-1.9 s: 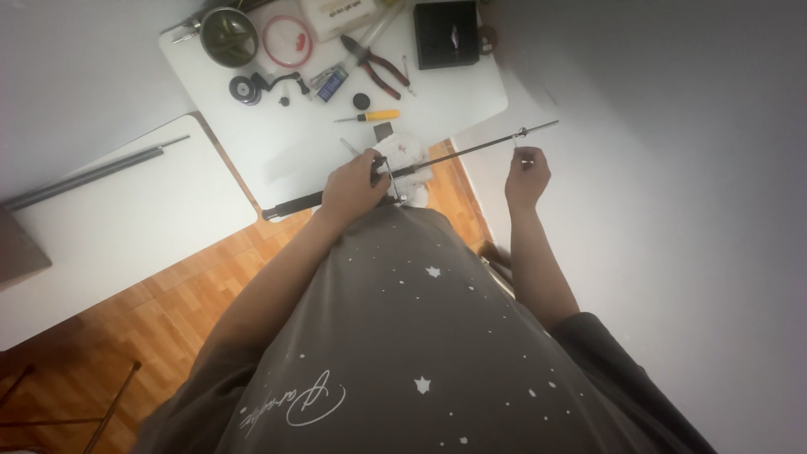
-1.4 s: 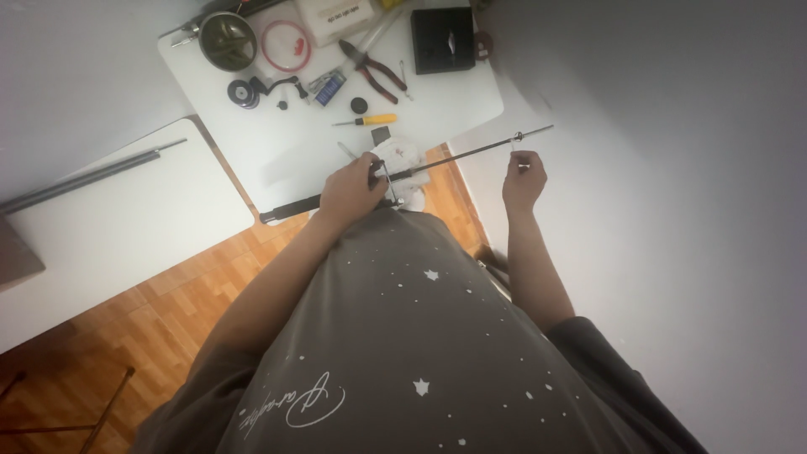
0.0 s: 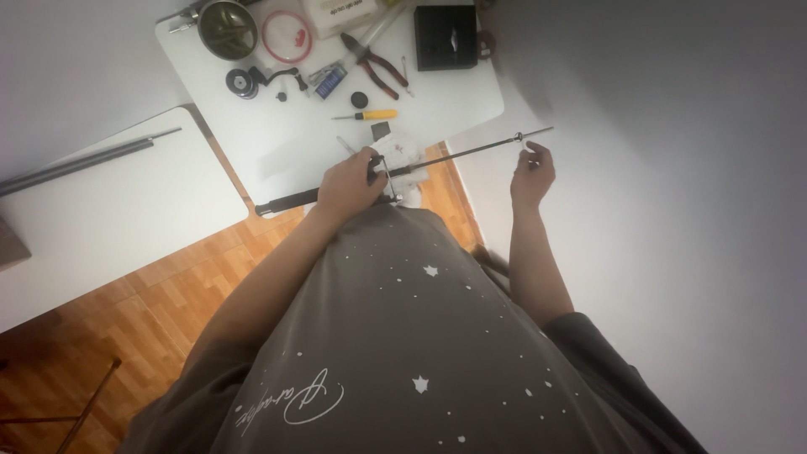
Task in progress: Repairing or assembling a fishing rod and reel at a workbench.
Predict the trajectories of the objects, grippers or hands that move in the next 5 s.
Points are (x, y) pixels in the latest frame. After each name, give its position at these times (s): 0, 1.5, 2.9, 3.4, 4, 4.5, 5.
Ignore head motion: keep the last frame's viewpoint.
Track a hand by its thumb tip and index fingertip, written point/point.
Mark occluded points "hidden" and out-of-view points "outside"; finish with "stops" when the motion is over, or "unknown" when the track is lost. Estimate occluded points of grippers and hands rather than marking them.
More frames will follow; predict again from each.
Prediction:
right hand: (525, 153)/(527, 145) (540, 143)/(534, 138) (535, 145)/(529, 140) (530, 151)/(525, 145) stops

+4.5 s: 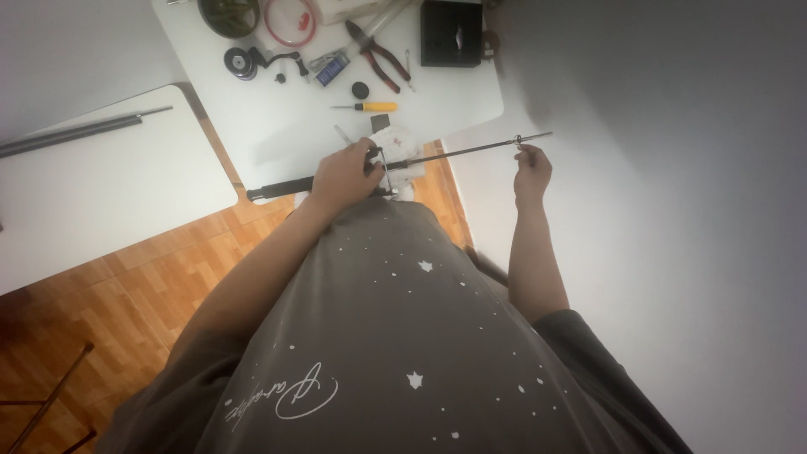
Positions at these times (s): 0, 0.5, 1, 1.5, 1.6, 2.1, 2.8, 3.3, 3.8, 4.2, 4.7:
small white cleaning brush: (518, 146) (520, 145) (524, 140) (525, 141) (525, 141) (522, 141) (522, 141) (525, 143) (537, 120) (419, 164) (415, 165)
right hand: (524, 154)/(520, 147) (529, 154)/(525, 147) (536, 136)/(530, 136) (534, 132)/(526, 137) (532, 133)/(525, 140) (529, 133)/(522, 140) (529, 136)/(522, 141) (531, 135)/(524, 143) (548, 122)/(541, 126) (427, 174)/(427, 169) (422, 174)/(424, 169)

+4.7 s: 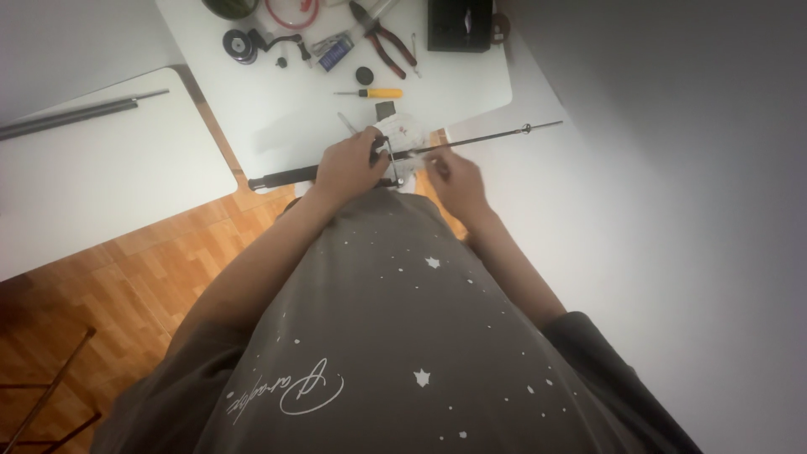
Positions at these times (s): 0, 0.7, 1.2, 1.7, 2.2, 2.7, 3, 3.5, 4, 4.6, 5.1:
small white cleaning brush: (420, 155) (423, 157) (425, 159) (420, 163) (400, 165) stops
right hand: (427, 164)/(430, 159) (432, 165)/(433, 160) (435, 164)/(437, 160) (430, 167)/(432, 164) (408, 171)/(409, 170) (406, 173)/(407, 173) (405, 175)/(409, 174) (405, 170)/(405, 167) (405, 166)/(406, 164) (404, 167)/(406, 168) (404, 168)/(409, 170)

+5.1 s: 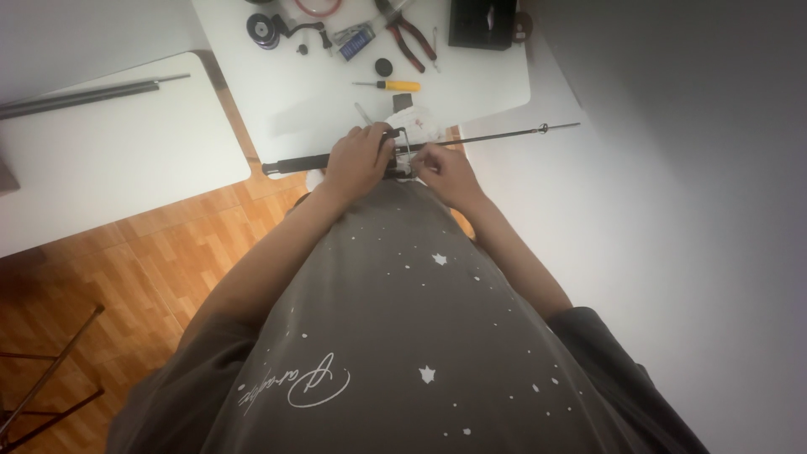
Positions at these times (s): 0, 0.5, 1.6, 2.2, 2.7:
left hand: (391, 142)/(386, 132) (391, 142)/(385, 130) (391, 141)/(385, 129) (363, 138)/(363, 132) (367, 161)/(367, 138)
right hand: (414, 164)/(418, 166) (414, 165)/(417, 162) (413, 162)/(413, 164) (416, 162)/(415, 162) (432, 153)/(429, 156)

